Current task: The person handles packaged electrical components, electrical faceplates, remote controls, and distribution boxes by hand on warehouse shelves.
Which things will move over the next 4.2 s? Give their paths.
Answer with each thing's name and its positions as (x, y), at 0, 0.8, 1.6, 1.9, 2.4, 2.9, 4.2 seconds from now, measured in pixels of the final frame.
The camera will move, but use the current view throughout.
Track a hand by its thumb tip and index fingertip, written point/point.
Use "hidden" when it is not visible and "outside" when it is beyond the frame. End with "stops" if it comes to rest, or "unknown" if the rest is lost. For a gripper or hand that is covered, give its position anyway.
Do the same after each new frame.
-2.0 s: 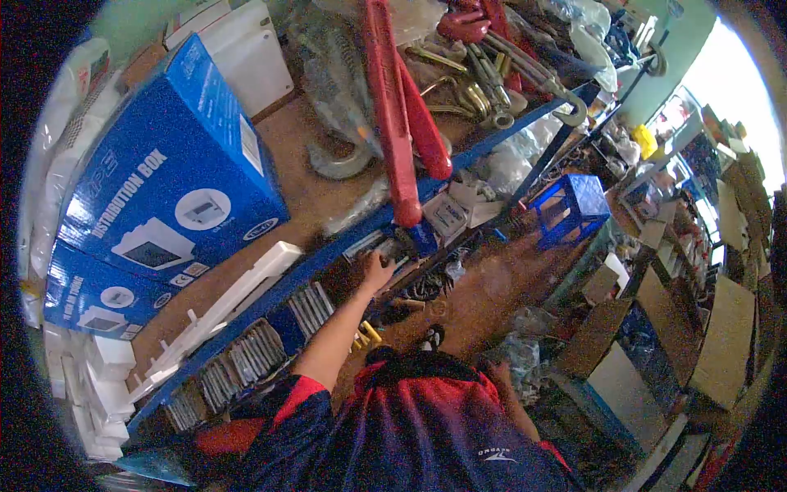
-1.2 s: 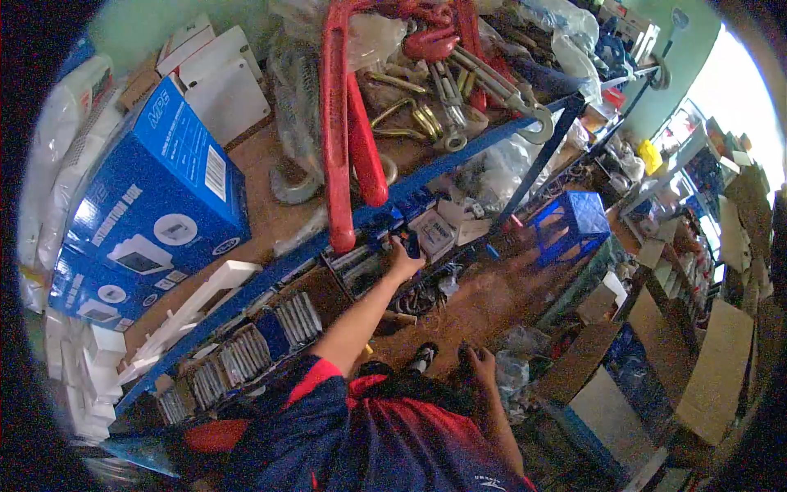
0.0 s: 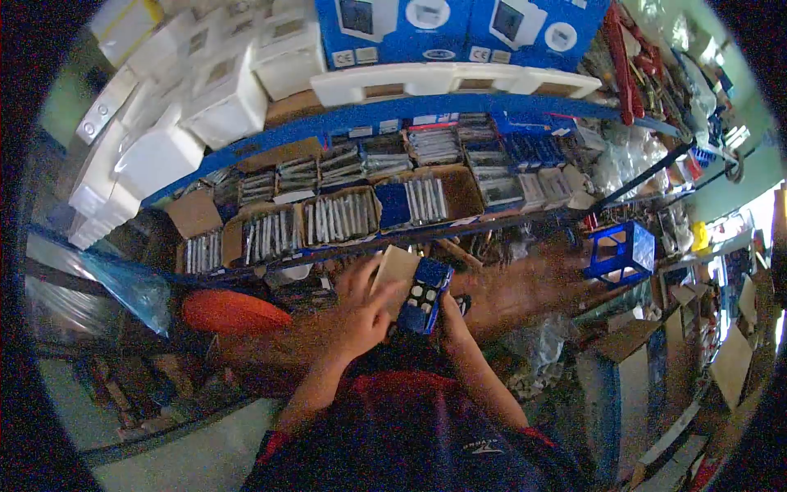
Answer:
small blue cardboard box of metal parts: (421, 296) (435, 284) (405, 322) (403, 329) (401, 334) stops
left hand: (388, 308)/(404, 285) (406, 314)/(399, 303) (386, 287)/(369, 276) (380, 293)/(376, 287) (381, 315)/(387, 300) (387, 322)/(391, 301) (388, 315)/(389, 298)
right hand: (443, 288)/(422, 286) (444, 289)/(442, 272) (423, 302)/(414, 307) (420, 308)/(400, 310) (414, 310)/(398, 314) stops

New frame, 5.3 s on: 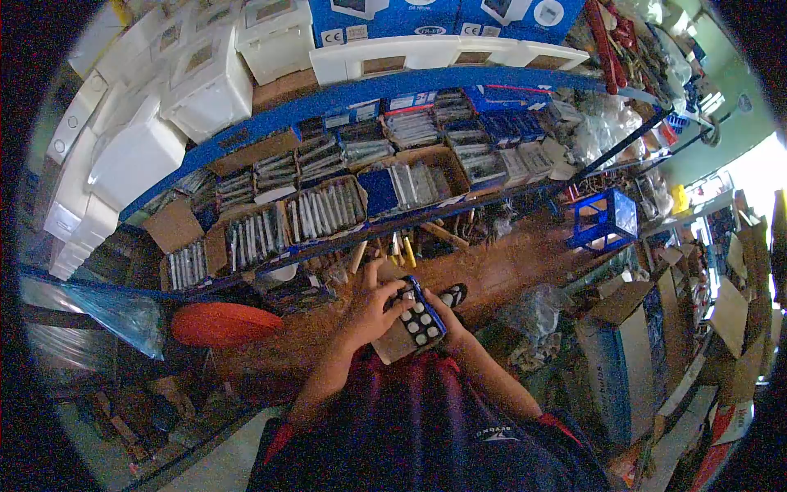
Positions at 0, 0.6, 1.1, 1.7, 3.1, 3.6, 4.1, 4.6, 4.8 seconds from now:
small blue cardboard box of metal parts: (417, 320) (426, 302) (445, 294) (351, 193) (343, 204) (342, 203) (344, 207) (346, 211) (350, 217)
small metal cylinder: (407, 295) (352, 254) (323, 216) (317, 212) hidden hidden hidden hidden hidden
small metal cylinder: hidden hidden hidden hidden hidden (319, 204) (297, 215) hidden hidden
left hand: (411, 303)/(402, 285) (359, 257)/(352, 247) (325, 217)/(313, 211) (334, 230)/(341, 223) (328, 200)/(323, 193) (323, 206)/(317, 198) (306, 216)/(293, 207) (335, 224)/(334, 208) (338, 225)/(334, 209)
right hand: (425, 290)/(406, 299) (447, 281)/(422, 285) (469, 275)/(442, 279) (344, 194)/(362, 180) (344, 184)/(344, 191) (346, 186)/(341, 195) (354, 191)/(355, 198) (353, 195)/(349, 201) (356, 202)/(351, 205)

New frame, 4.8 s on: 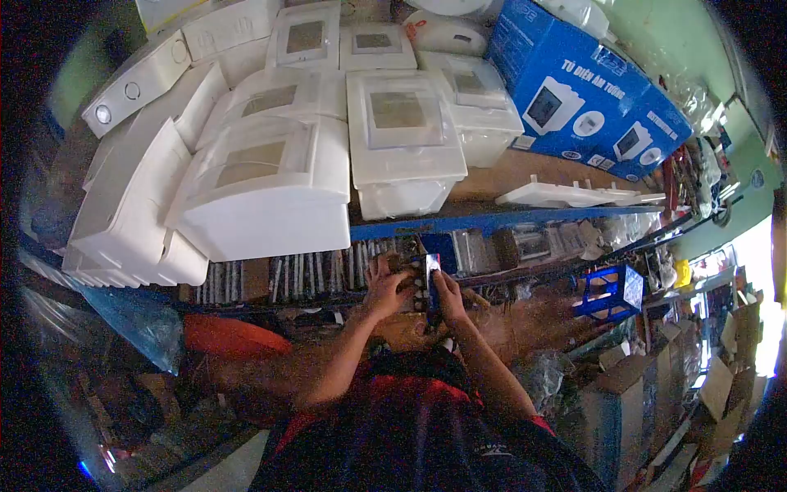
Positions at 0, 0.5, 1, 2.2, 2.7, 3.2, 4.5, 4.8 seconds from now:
small blue cardboard box of metal parts: (427, 284) (425, 297) (436, 299) (425, 320) (426, 318) (439, 316) (454, 317) (455, 320)
small metal cylinder: hidden (411, 279) (356, 266) (384, 269) (384, 269) hidden hidden hidden
small metal cylinder: hidden hidden hidden hidden hidden (390, 266) (352, 256) hidden
left hand: (413, 289)/(411, 273) (415, 285)/(408, 273) (360, 268)/(353, 261) (404, 303)/(419, 291) (411, 302)/(412, 289) (401, 281)/(393, 266) (362, 254)/(359, 248) (357, 248)/(349, 240)
right hand: (437, 272)/(427, 272) (438, 277)/(417, 280) (459, 282)/(433, 286) (431, 305)/(423, 305) (437, 302)/(426, 302) (458, 302)/(440, 302) (473, 307)/(459, 310) (474, 309)/(461, 315)

